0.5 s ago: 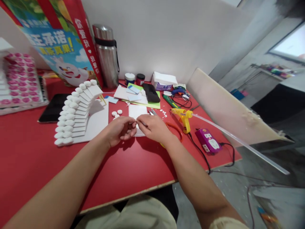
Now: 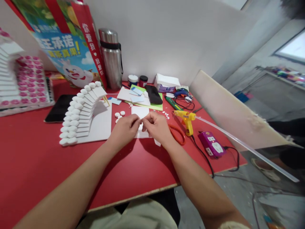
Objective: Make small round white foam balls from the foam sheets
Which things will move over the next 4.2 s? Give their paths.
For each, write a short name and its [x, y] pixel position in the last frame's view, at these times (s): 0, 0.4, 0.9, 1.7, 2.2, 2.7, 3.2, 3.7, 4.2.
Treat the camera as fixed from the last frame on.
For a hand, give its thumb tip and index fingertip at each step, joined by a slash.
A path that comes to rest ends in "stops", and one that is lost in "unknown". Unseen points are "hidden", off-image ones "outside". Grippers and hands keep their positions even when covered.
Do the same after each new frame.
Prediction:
left hand: [140, 121]/[138, 127] [138, 124]/[136, 125] [142, 122]/[144, 116] [141, 120]/[144, 122] [138, 117]/[140, 122] [138, 117]/[140, 122] [138, 118]/[141, 121] [140, 119]/[141, 125] [140, 120]/[139, 124]
right hand: [142, 120]/[144, 124] [138, 117]/[143, 123] [140, 115]/[145, 119] [141, 116]/[143, 120] [142, 112]/[142, 117] [141, 115]/[143, 115] [142, 115]/[144, 116] [140, 117]/[144, 119] [141, 118]/[143, 121]

